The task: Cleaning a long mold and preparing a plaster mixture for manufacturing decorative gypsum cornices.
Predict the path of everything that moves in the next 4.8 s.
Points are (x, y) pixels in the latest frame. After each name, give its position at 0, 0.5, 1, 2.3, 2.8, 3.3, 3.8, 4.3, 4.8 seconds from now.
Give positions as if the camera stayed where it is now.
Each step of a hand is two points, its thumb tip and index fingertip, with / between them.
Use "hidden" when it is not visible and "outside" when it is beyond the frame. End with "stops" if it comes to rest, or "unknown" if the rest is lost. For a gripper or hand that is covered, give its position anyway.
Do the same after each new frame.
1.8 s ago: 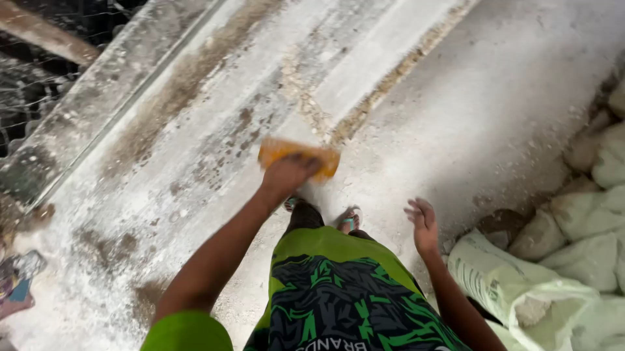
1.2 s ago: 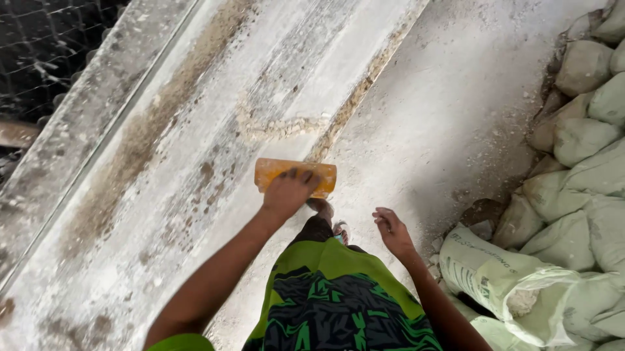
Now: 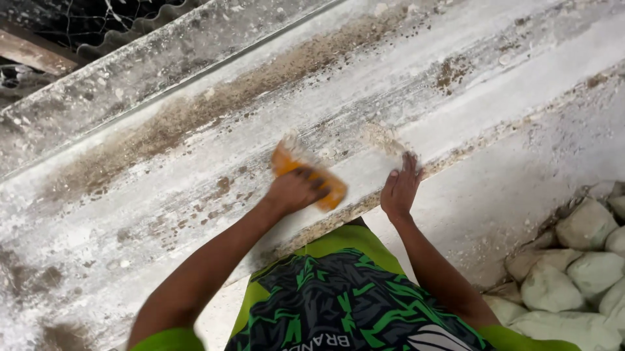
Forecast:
orange plastic scraper: (310, 176) (332, 149) (321, 143) (330, 80) (321, 66) (317, 91) (370, 137) (412, 141) (412, 158)
left hand: (314, 196)/(324, 188) (321, 172)/(335, 149) (313, 136)/(303, 127) (327, 76)/(318, 60) (317, 52)/(307, 33) (312, 82)/(309, 65) (375, 129)/(363, 113) (392, 151)/(413, 136) (410, 180)/(428, 177)
right hand: (393, 170)/(403, 154) (421, 138)/(425, 119) (411, 111)/(412, 92) (445, 105)/(444, 88) (440, 104)/(443, 87) (443, 117)/(449, 100) (429, 142)/(438, 126) (455, 187)/(446, 180) (479, 168)/(440, 169)

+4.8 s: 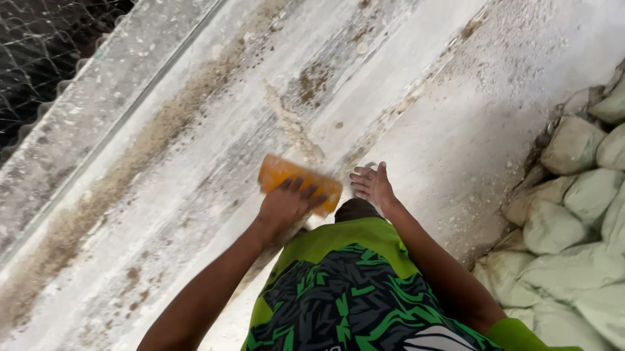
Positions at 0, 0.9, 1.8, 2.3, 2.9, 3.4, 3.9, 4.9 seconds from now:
orange plastic scraper: (301, 183) (259, 166) (250, 118) (225, 158) (204, 100) outside (278, 57) (378, 1)
left hand: (306, 206)/(324, 195) (249, 165)/(226, 158) (245, 114)/(223, 98) (218, 155)/(196, 145) (218, 98)/(174, 86) outside (270, 57)/(253, 45) (368, 3)/outside
right hand: (384, 162)/(355, 171) (438, 58)/(435, 48) (413, 24)/(414, 9) (414, 27)/(414, 10) (415, 4)/outside (420, 7)/outside outside outside

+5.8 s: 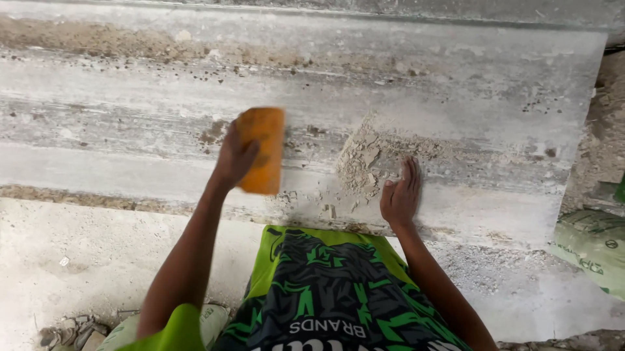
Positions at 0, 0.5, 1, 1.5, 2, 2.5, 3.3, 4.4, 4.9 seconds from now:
orange plastic scraper: (260, 150) (333, 168) (271, 203) (221, 193) (375, 192) (304, 219) (305, 232) (435, 234) (429, 240)
left hand: (255, 143)/(247, 118) (325, 163)/(316, 134) (265, 198)/(265, 182) (220, 187)/(217, 170) (363, 204)/(367, 177) (293, 240)/(311, 238) (303, 254)/(314, 247) (430, 257)/(439, 254) (426, 263)/(438, 261)
right hand: (391, 180)/(403, 161) (392, 181)/(401, 161) (392, 178)/(403, 159) (419, 245)/(432, 235) (408, 254)/(398, 250) (394, 252)/(379, 242) (411, 241)/(400, 237) (484, 250)/(469, 244) (495, 259)/(481, 253)

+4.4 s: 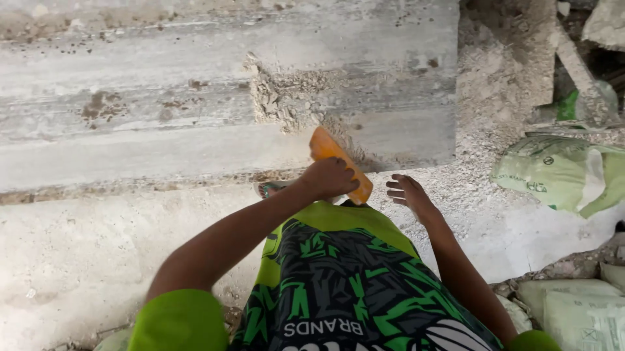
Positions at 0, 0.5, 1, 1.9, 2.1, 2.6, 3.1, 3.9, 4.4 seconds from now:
orange plastic scraper: (341, 166) (336, 172) (317, 185) (268, 279) (291, 288) (322, 274) (356, 205) (309, 172) (338, 155)
left hand: (341, 190)/(348, 185) (337, 196)/(348, 191) (322, 208)/(337, 194) (256, 282)/(251, 279) (274, 291)/(271, 286) (312, 273)/(290, 263) (347, 203)/(322, 198) (304, 166)/(292, 158) (336, 153)/(320, 139)
right hand: (401, 177)/(392, 176) (415, 185)/(407, 184) (402, 189)/(397, 188) (315, 185)/(316, 187) (336, 198)/(336, 200) (366, 201)/(361, 197) (463, 133)/(461, 134) (465, 145)/(453, 142) (461, 153)/(450, 149)

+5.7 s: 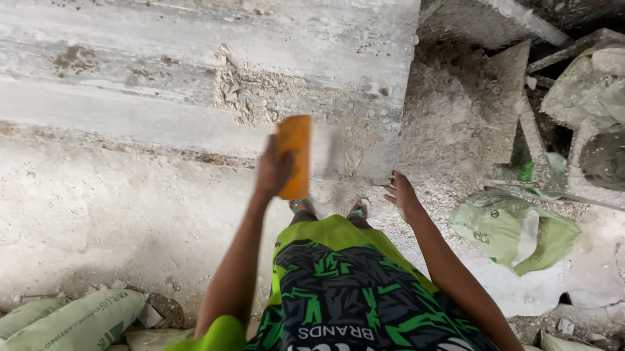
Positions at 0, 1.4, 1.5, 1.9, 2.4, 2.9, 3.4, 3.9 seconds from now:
orange plastic scraper: (294, 157) (349, 159) (330, 161) (353, 165) (360, 146) (368, 137) (170, 138) (272, 96)
left hand: (290, 152)/(282, 139) (345, 155)/(329, 145) (327, 158)/(316, 152) (348, 159)/(330, 150) (353, 141)/(341, 134) (363, 131)/(354, 122) (165, 131)/(153, 121) (250, 83)/(262, 79)
right hand: (398, 172)/(391, 171) (409, 165)/(399, 163) (411, 160)/(402, 158) (406, 154)/(394, 155) (422, 155)/(412, 152) (412, 143)/(401, 142) (406, 138)/(406, 137) (399, 129)/(407, 128)

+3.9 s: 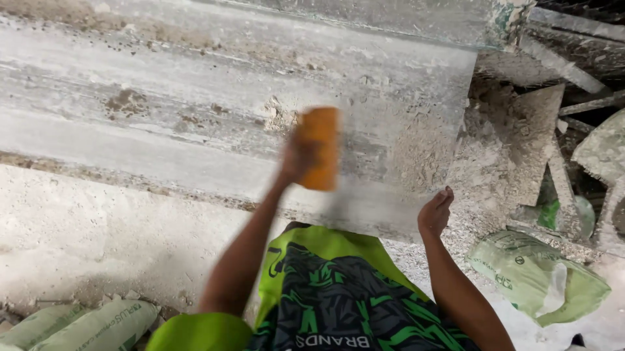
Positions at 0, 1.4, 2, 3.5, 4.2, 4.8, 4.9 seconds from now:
orange plastic scraper: (317, 148) (408, 127) (401, 100) (406, 192) (419, 172) (448, 179) (436, 149)
left hand: (299, 137)/(308, 129) (410, 118)/(406, 94) (403, 94)/(394, 70) (406, 188)/(396, 168) (425, 170)/(418, 152) (452, 176)/(447, 157) (445, 153)/(438, 139)
right hand: (443, 190)/(448, 186) (441, 187)/(450, 186) (439, 186)/(452, 183) (450, 225)/(451, 216) stops

